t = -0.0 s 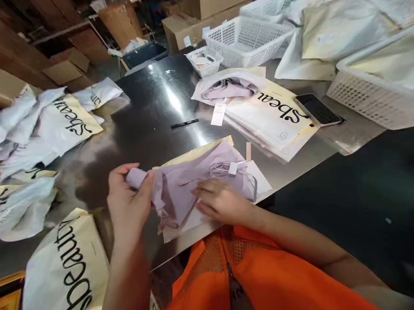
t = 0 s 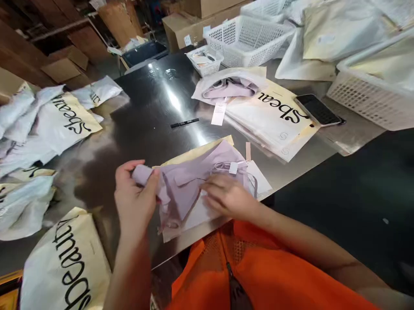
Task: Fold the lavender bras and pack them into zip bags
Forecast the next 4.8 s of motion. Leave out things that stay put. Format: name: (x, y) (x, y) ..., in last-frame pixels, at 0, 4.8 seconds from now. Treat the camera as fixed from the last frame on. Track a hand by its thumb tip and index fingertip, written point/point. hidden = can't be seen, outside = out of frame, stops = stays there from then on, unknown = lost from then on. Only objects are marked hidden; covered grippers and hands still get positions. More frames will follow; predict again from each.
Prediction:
frosted zip bag with barcode sticker: (201, 215) (224, 160)
left hand: (157, 171)/(142, 162) (215, 208)/(237, 184)

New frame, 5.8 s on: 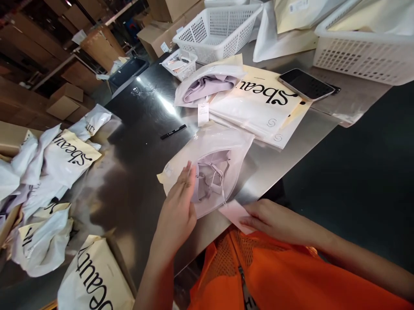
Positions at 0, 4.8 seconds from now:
left hand: (184, 200)/(196, 164) (115, 189)/(119, 191)
right hand: (234, 215)/(243, 223) (217, 194)/(208, 182)

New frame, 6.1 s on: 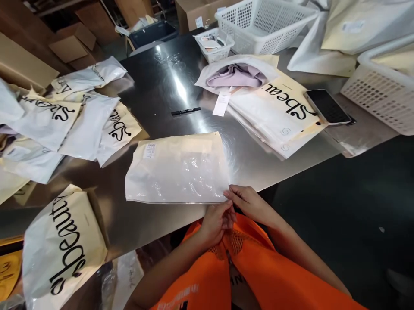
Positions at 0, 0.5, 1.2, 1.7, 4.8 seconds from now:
frosted zip bag with handwritten number: (178, 170) (225, 159) (229, 158) (234, 161) (110, 174)
left hand: (232, 198)/(232, 211) (114, 229)/(111, 242) (183, 146)/(175, 160) (193, 159)/(188, 170) (185, 208)/(184, 206)
right hand: (224, 190)/(233, 203) (280, 145)/(264, 151) (265, 158)/(293, 146) (205, 153)/(198, 156) unknown

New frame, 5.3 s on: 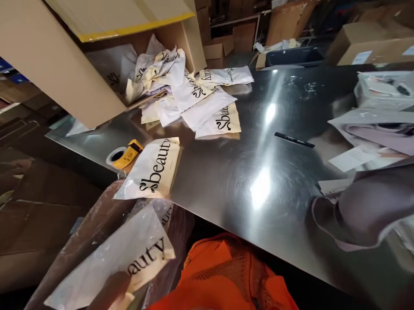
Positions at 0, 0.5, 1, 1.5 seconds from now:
frosted zip bag with handwritten number: (204, 196) (176, 230) stops
lavender bra: hidden (243, 190) (232, 188) (261, 208)

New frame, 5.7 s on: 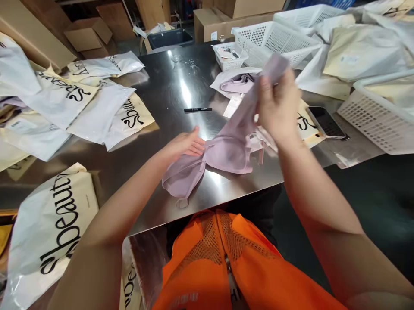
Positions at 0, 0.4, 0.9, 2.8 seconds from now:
lavender bra: (208, 157) (203, 158) (201, 157) (216, 174)
left hand: (202, 123)/(205, 144) (145, 148)/(149, 150) (176, 145)/(184, 140) (188, 149)/(231, 162)

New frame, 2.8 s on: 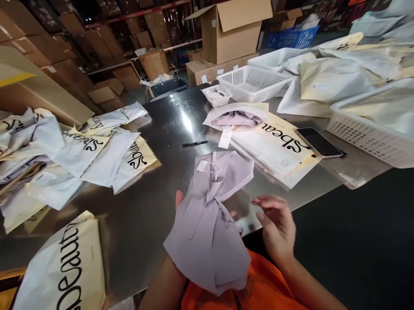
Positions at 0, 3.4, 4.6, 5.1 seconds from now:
lavender bra: (210, 220) (297, 203) hidden (217, 217)
cream and white Sbeauty zip bag: (275, 148) (220, 189) (203, 187) (207, 185)
left hand: (183, 192)/(226, 200) (200, 229)/(209, 219) (200, 231)/(213, 210) (191, 235)/(195, 211)
right hand: (256, 206)/(253, 198) (287, 202)/(284, 202) unknown

